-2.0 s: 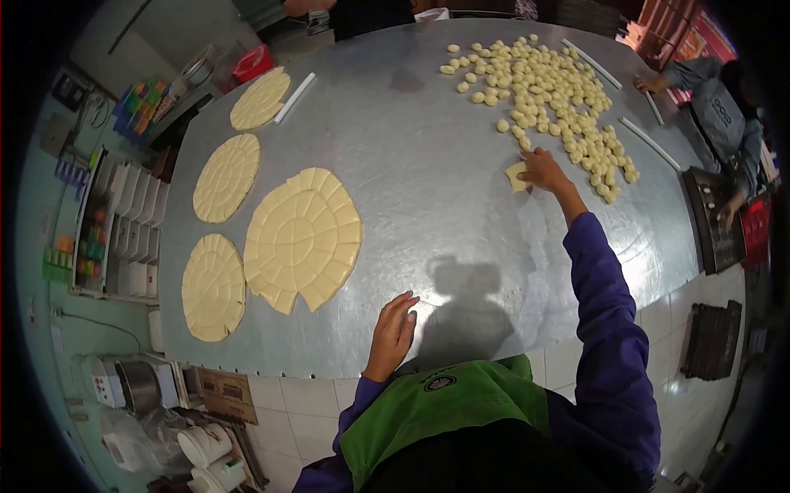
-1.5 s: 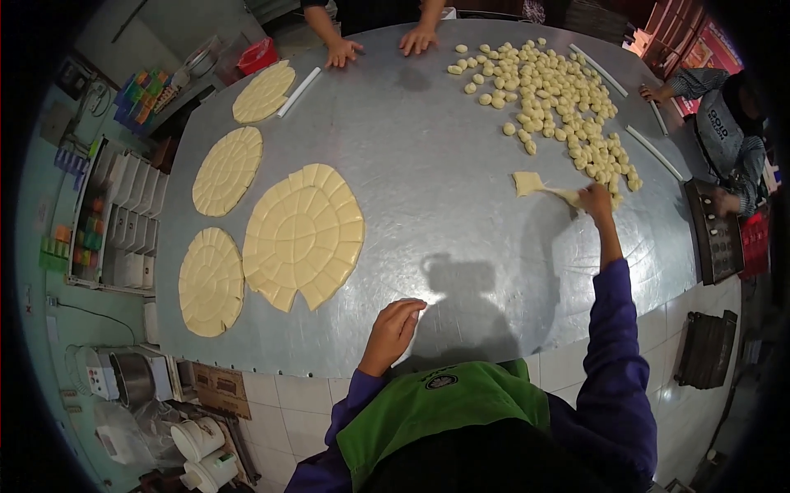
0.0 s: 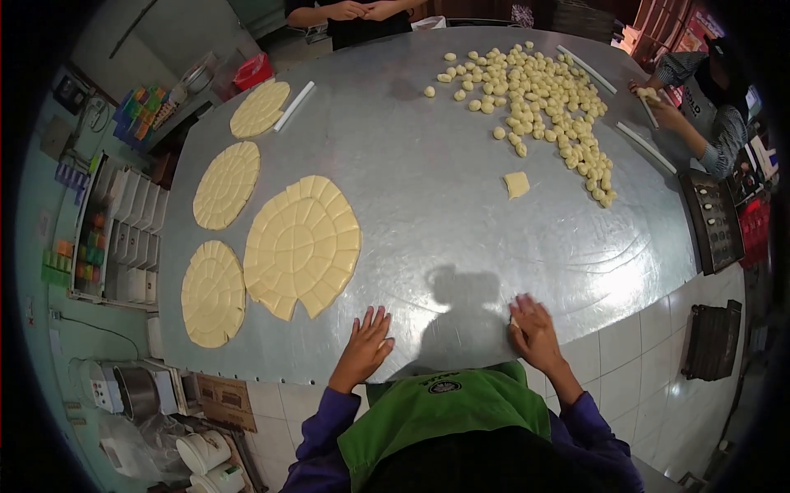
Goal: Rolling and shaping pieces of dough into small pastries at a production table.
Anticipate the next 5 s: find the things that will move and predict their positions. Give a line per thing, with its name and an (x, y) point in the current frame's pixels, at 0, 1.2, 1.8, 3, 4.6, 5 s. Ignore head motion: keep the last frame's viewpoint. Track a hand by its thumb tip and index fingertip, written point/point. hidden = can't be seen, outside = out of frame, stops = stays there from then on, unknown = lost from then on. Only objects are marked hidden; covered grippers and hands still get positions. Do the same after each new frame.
left hand: (395, 339)/(393, 314) (429, 312)/(426, 284) (406, 320)/(403, 301) (411, 357)/(411, 370) (402, 352)/(398, 334) (318, 375)/(319, 366)
right hand: (515, 323)/(512, 308) (568, 182)/(548, 175) (519, 191)/(519, 179) (503, 341)/(497, 341) (550, 189)/(524, 175) (325, 311)/(312, 302)

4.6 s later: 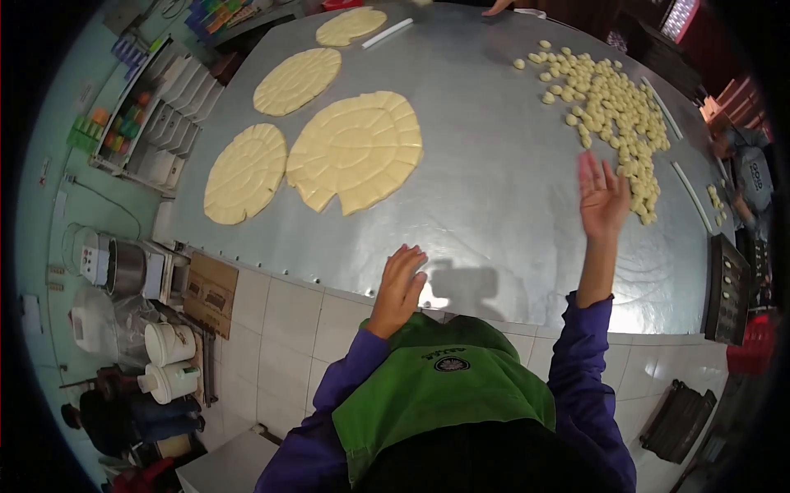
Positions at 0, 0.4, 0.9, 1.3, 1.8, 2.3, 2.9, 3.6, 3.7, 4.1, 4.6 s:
cut dough piece: (355, 200) (343, 196) (342, 194) (313, 270) (326, 274) (399, 283) (549, 295) (492, 295) (486, 294) (465, 294) hidden
small dough lump: hidden hidden hidden hidden hidden hidden (371, 280) (411, 270) (416, 268) (435, 263) hidden
left hand: (424, 277)/(426, 258) (327, 277)/(332, 268) (279, 273)/(284, 263) (298, 264)/(291, 230) (343, 281)/(344, 266) (372, 290)/(375, 291) (371, 281)/(372, 299) (402, 269)/(407, 244) (411, 251)/(410, 225) (429, 274)/(442, 256) (354, 247)/(356, 228)
right hand: (605, 178)/(585, 160) (357, 217)/(349, 204) (358, 207)/(353, 201) (334, 270)/(328, 256) (349, 283)/(336, 254) (371, 301)/(372, 283) (581, 291)/(558, 307) (498, 290)/(518, 271) (526, 259)/(548, 250) (486, 276)/(474, 265) (674, 177)/(654, 153)

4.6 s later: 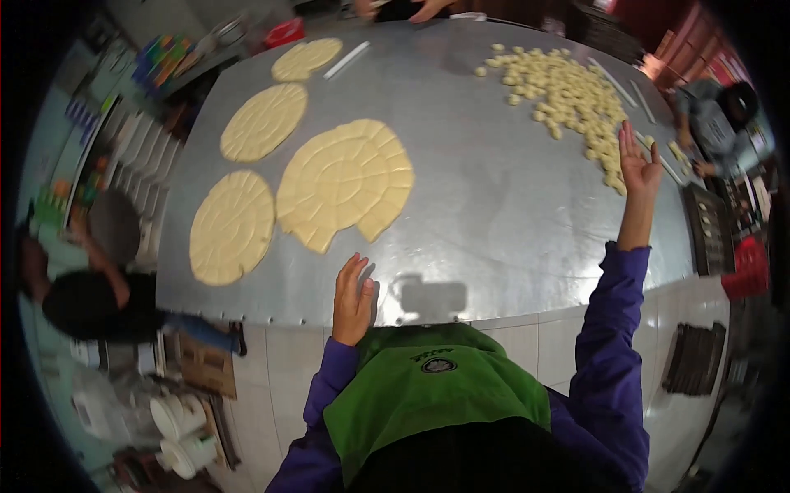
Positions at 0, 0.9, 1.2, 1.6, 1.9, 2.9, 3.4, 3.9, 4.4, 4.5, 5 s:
cut dough piece: hidden (365, 222) (377, 303) (441, 272) (432, 284) hidden hidden (473, 263) hidden hidden hidden
cut dough piece: hidden hidden (385, 213) (385, 213) (385, 213) (385, 213) (385, 213) (385, 213) (385, 213) (386, 214) (401, 224)
left hand: (372, 280)/(368, 261) (317, 324)/(315, 309) (333, 296)/(320, 273) (436, 290)/(434, 243) (436, 293)/(439, 281) (458, 258)/(462, 236) (436, 267)/(439, 243) (461, 280)/(468, 254) (350, 297)/(349, 282) (338, 303)/(337, 288) (323, 302)/(324, 289)
right hand: (645, 149)/(622, 132) (377, 238)/(370, 230) (389, 304)/(376, 291) (433, 287)/(433, 266) (450, 304)/(430, 265) (515, 245)/(528, 223) (507, 239)/(523, 224) (497, 243)/(476, 241) (406, 211)/(419, 216) (390, 211)/(405, 216) (409, 209)/(422, 207)

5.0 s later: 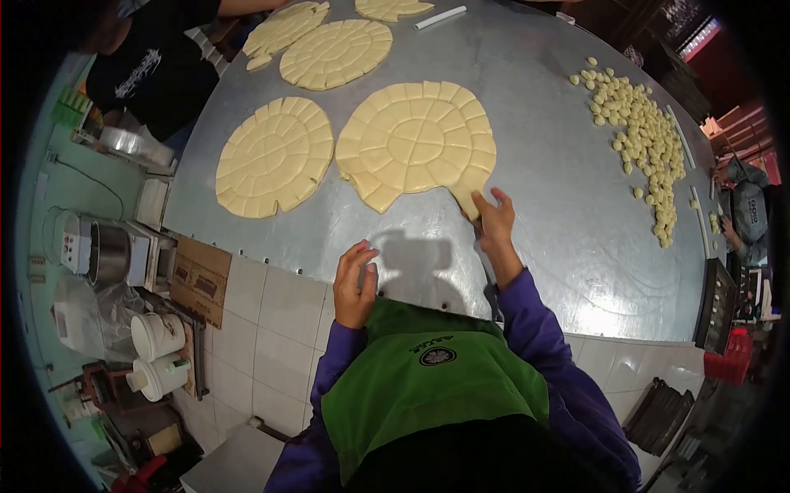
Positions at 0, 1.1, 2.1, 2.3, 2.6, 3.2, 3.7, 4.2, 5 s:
cut dough piece: (470, 206) (518, 276) hidden hidden hidden hidden hidden hidden hidden
cut dough piece: (474, 179) (474, 179) (474, 179) (474, 179) (474, 179) (469, 182) (492, 191) (516, 289) (569, 297)
left hand: (370, 267)/(374, 252) (508, 285)/(508, 280) (448, 279)/(458, 255) (423, 245)/(414, 219) (448, 288)/(458, 275) (418, 262)/(419, 243) (418, 256)/(421, 239) (495, 311)/(517, 263) (503, 298)/(503, 285)
right hand: (479, 192)/(488, 193) (512, 287)/(512, 259) (497, 292)/(507, 268) (537, 273)/(553, 256) (521, 292)/(519, 277) (473, 180)/(484, 189) (489, 194)/(494, 192) (509, 286)/(521, 281) (497, 304)/(505, 272)

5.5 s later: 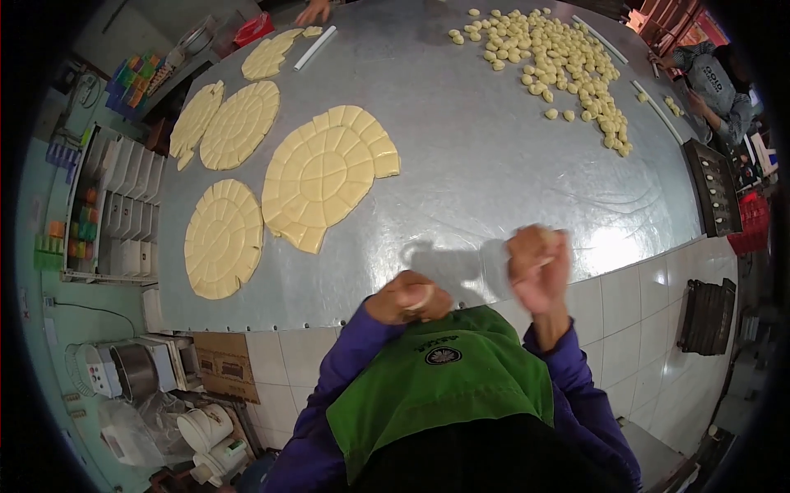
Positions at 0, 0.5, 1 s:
left hand: (436, 289)/(433, 308) (428, 267)/(422, 238) (411, 298)/(408, 275)
right hand: (538, 239)/(532, 262) (462, 245)/(468, 216) (475, 261)/(478, 238)

